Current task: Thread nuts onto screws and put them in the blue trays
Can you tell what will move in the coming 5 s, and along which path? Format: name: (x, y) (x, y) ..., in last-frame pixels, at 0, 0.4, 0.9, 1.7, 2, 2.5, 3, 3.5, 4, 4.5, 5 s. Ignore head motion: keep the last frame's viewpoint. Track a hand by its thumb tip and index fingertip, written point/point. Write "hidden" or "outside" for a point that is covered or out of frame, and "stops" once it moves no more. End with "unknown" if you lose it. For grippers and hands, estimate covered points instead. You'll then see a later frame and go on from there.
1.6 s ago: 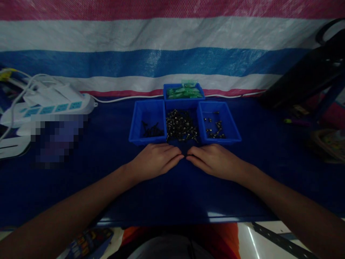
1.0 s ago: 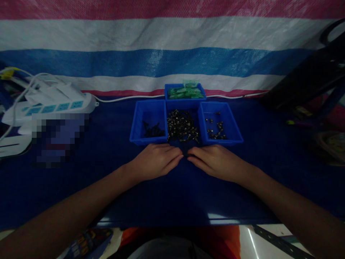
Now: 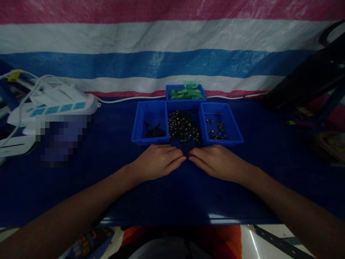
left hand: (184, 161)/(178, 162) (184, 161)/(187, 157) (180, 165)/(182, 164) (183, 160)/(185, 158) (184, 161)/(185, 159) (181, 160)/(183, 157) (184, 160)/(186, 155) (184, 162)/(180, 162) (185, 162)/(187, 159) (181, 162)/(183, 161) (183, 162)/(184, 159)

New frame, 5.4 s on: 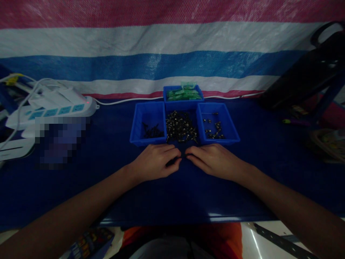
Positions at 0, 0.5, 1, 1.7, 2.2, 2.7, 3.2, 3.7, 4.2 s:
right hand: (190, 159)/(188, 157) (189, 162)/(190, 162) (189, 165)/(192, 163) (190, 160)/(188, 155) (190, 160)/(188, 155) (190, 159)/(187, 151) (190, 160)/(189, 156) (189, 160)/(188, 158) (189, 161)/(189, 158)

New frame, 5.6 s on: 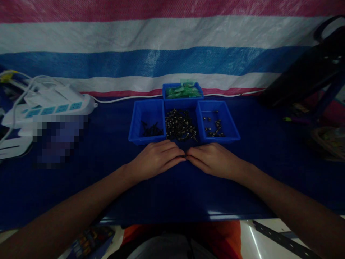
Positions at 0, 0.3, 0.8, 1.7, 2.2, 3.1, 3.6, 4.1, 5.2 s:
left hand: (183, 162)/(184, 156) (182, 159)/(179, 156) (183, 161)/(179, 161) (180, 160)/(186, 157) (177, 162)/(180, 161) (180, 158)/(180, 158) (180, 160)/(181, 159) (180, 157)/(177, 159) (186, 162)/(179, 168)
right hand: (190, 159)/(192, 161) (191, 157)/(194, 159) (192, 157)/(194, 160) (189, 160)/(193, 162) (188, 164)/(190, 161) (189, 159)/(189, 156) (191, 160)/(191, 158) (189, 159)/(187, 153) (194, 163)/(195, 165)

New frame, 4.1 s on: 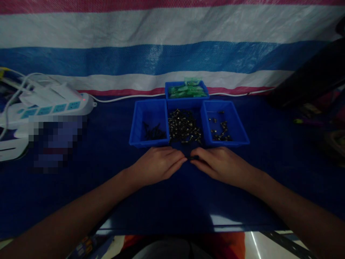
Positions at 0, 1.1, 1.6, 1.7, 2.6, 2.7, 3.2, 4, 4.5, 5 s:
small black screw: (191, 158) (192, 164) (190, 166) (189, 166) (194, 163) (194, 164) (192, 160) (161, 120) (157, 120) (157, 120)
left hand: (185, 162)/(181, 164) (191, 168)/(183, 175) (186, 171)/(182, 177) (186, 169)/(181, 174) (188, 166)/(193, 162) (188, 167)/(193, 163) (188, 164)/(192, 161) (160, 127)/(161, 121) (184, 160)/(181, 157) (182, 160)/(177, 158)
right hand: (194, 164)/(191, 158) (199, 169)/(199, 170) (196, 168)/(200, 170) (196, 167)/(199, 169) (194, 166)/(198, 169) (194, 167)/(199, 170) (195, 166)/(195, 165) (193, 163)/(187, 148) (195, 158)/(190, 148) (196, 161)/(193, 159)

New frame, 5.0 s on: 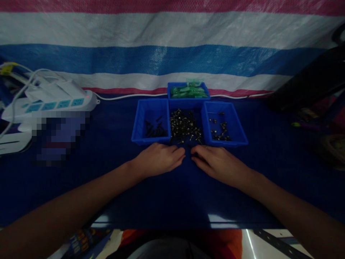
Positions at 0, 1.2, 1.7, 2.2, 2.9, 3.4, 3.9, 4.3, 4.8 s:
left hand: (182, 158)/(177, 157) (184, 159)/(187, 150) (184, 159)/(187, 150) (185, 158)/(187, 147) (184, 156)/(188, 143) (183, 157)/(183, 151) (182, 158)/(180, 156) (181, 159)/(183, 158) (182, 159)/(181, 160)
right hand: (196, 160)/(193, 158) (198, 157)/(192, 154) (198, 155)/(191, 141) (197, 157)/(191, 151) (197, 157)/(191, 147) (196, 157)/(190, 147) (197, 158)/(190, 148) (197, 158)/(189, 148) (195, 161)/(191, 156)

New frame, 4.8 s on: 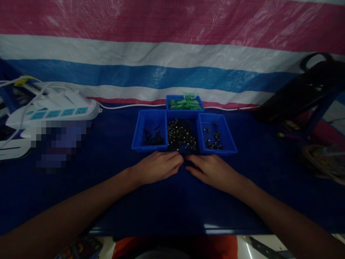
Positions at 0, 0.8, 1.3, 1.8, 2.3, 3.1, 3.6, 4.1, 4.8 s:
left hand: (179, 166)/(178, 167) (181, 167)/(177, 166) (180, 165)/(178, 165) (181, 166)/(178, 164) (180, 166)/(178, 165) (181, 166)/(176, 166) (181, 166)/(176, 167) (183, 167)/(177, 165) (182, 169)/(187, 164)
right hand: (190, 169)/(186, 163) (190, 166)/(186, 165) (190, 166)/(189, 167) (191, 165)/(190, 164) (191, 167)/(190, 165) (191, 167)/(189, 162) (190, 168)/(187, 164) (190, 167)/(189, 167) (190, 168)/(193, 172)

